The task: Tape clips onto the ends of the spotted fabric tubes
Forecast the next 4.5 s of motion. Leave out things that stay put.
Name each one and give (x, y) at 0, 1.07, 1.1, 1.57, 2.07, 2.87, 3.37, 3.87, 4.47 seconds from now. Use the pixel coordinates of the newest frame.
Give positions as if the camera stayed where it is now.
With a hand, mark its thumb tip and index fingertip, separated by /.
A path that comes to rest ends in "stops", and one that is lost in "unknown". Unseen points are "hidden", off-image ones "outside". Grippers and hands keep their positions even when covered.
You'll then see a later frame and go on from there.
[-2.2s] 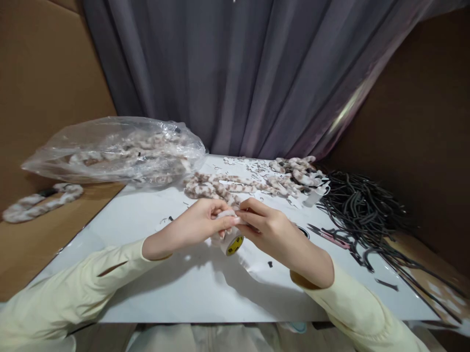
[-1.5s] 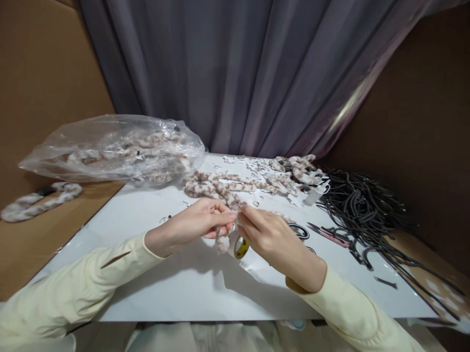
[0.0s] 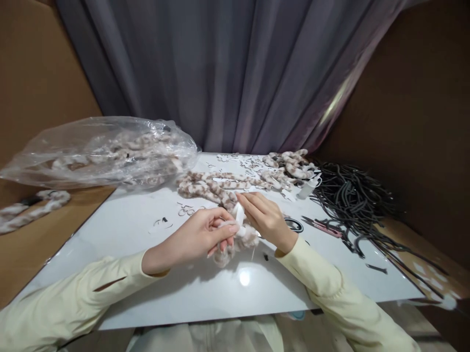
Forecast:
white tape roll with yellow core: (239, 212) (245, 209) (245, 209) (249, 208) (250, 233) (253, 287) (235, 248) (237, 254) (241, 252)
spotted furry fabric tube: (226, 253) (227, 276) (227, 276) (228, 280) (223, 286) (232, 241) (240, 230) (252, 247) (256, 245)
left hand: (245, 227)/(238, 234) (250, 236)/(227, 234) (250, 237)/(227, 234) (246, 247)/(232, 250) (247, 244)/(232, 246) (231, 230)/(229, 237) (228, 227)/(229, 231) (230, 239)/(234, 249) (229, 237)/(228, 248)
right hand: (244, 208)/(233, 197) (256, 220)/(243, 207) stops

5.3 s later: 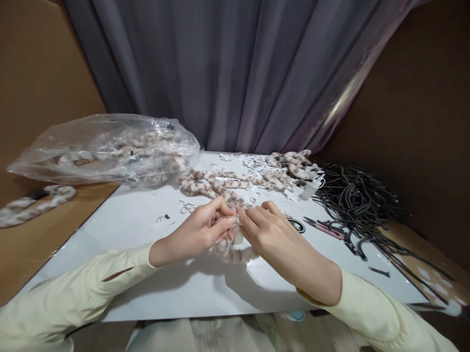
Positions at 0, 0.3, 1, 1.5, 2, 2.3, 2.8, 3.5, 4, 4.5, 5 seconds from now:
white tape roll with yellow core: (237, 235) (237, 237) (237, 241) (240, 242) (240, 234) (236, 229) (244, 243) (252, 257) (245, 267) (248, 260) (244, 260)
spotted furry fabric tube: (234, 254) (232, 265) (236, 266) (237, 276) (236, 263) (225, 255) (236, 222) (241, 236) (244, 231) stops
left hand: (239, 218)/(231, 223) (241, 217)/(232, 221) (241, 222)/(238, 225) (239, 220)/(233, 234) (237, 211)/(231, 225) (240, 209)/(228, 224) (234, 220)/(231, 226) (237, 242)/(235, 237) (235, 231)/(227, 245) (237, 229)/(225, 240) (237, 230)/(224, 241)
right hand: (246, 222)/(243, 227) (248, 223)/(240, 222) (245, 231)/(248, 241) (242, 227)/(241, 228) (254, 216)/(258, 212) (238, 231)/(242, 228) (242, 232)/(242, 226) (254, 241)/(251, 236) (246, 236)/(244, 250) (246, 235)/(251, 249) (245, 238)/(248, 255)

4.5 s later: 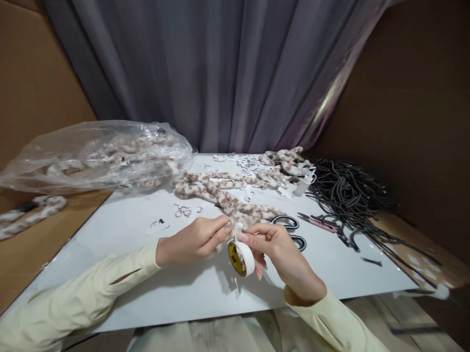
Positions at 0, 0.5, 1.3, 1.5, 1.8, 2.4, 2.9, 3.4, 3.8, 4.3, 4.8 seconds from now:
white tape roll with yellow core: (240, 258) (237, 259) (231, 253) (233, 261) (231, 258) (230, 248) (229, 241) (232, 241) (219, 232) (216, 223) (215, 221)
spotted furry fabric tube: (238, 230) (238, 231) (242, 236) (245, 245) (247, 246) (232, 274) (233, 263) (225, 257) (208, 252) (205, 250) (202, 246)
large black and white scissors: (281, 229) (281, 229) (281, 229) (281, 229) (281, 229) (281, 229) (281, 229) (281, 229) (270, 231) (296, 226) (277, 228)
left hand: (229, 229)/(217, 241) (229, 230)/(217, 242) (230, 236)/(219, 245) (230, 237)/(221, 247) (230, 233)/(221, 243) (231, 216)/(216, 229) (229, 218)/(225, 228) (227, 226)/(218, 241) (225, 216)/(205, 224) (221, 203)/(202, 218) (220, 202)/(209, 223)
right hand: (238, 234)/(243, 247) (236, 237)/(241, 254) (241, 241)/(247, 236) (243, 235)/(236, 232) (234, 234)/(233, 241) (236, 224)/(239, 232) (239, 226)/(240, 232) (223, 230)/(227, 228) (285, 231)/(282, 225) (316, 234)/(306, 223) (296, 240)/(293, 236)

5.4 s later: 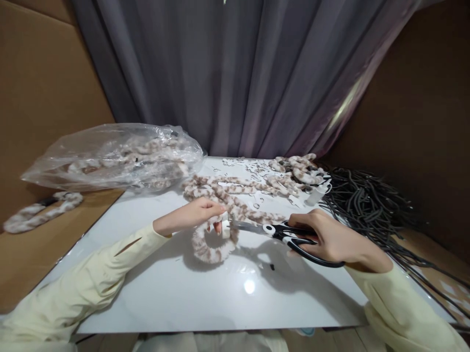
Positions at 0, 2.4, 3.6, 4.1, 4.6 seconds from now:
white tape roll with yellow core: (225, 229) (202, 207) stops
spotted furry fabric tube: (211, 255) (210, 259) (208, 252) (239, 212) (274, 190)
large black and white scissors: (279, 232) (324, 254) (316, 251) stops
left hand: (230, 208)/(224, 232) (235, 219)/(217, 230) (233, 209)/(220, 222) (230, 210)/(228, 207) (228, 338)/(239, 330)
right hand: (288, 246)/(297, 241) (327, 246)/(320, 248) (231, 218)/(231, 223) (260, 196)/(259, 200) (287, 182)/(290, 181)

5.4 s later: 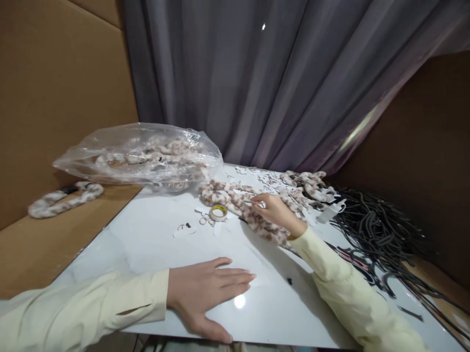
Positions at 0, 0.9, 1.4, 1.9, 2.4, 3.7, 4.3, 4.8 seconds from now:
spotted furry fabric tube: (246, 210) (241, 205) (261, 217) (318, 254) (254, 283) (262, 298) (262, 306) (262, 310)
small white clip: hidden hidden hidden (194, 232) hidden (207, 253) (213, 246) (224, 251)
left hand: (229, 347)/(258, 287) (198, 231)/(192, 227) (180, 230)/(186, 226) (197, 236)/(197, 233) (209, 236)/(207, 239) (213, 232)/(214, 238) (213, 234)/(216, 240) (218, 244)/(225, 238)
right hand: (256, 204)/(250, 203) (219, 182)/(220, 178) unknown

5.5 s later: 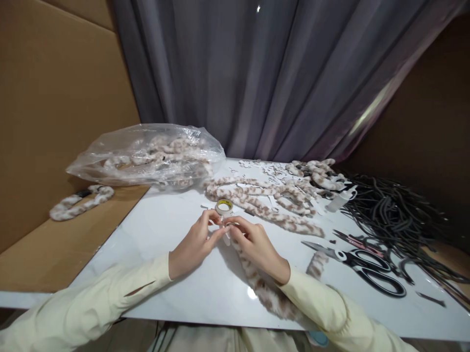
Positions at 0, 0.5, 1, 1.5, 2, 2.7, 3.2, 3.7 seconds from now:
spotted furry fabric tube: (272, 297) (271, 295) (270, 291) (261, 274) (258, 274) (254, 275) (242, 276) (243, 278)
small white clip: (227, 239) (226, 229) (226, 221) (219, 223) (222, 226) (227, 221) hidden hidden
left hand: (225, 227)/(222, 222) (223, 226)/(225, 222) (220, 228)/(220, 230) (215, 224)/(211, 232) (223, 224)/(223, 247) (229, 224)/(228, 236) (232, 237)/(221, 252) (235, 234)/(235, 236)
right hand: (232, 226)/(222, 225) (234, 234)/(219, 221) (232, 230)/(225, 224) (234, 231)/(231, 232) (230, 240)/(232, 249) (227, 241)/(229, 246) (224, 242)/(224, 232) (225, 244)/(237, 244)

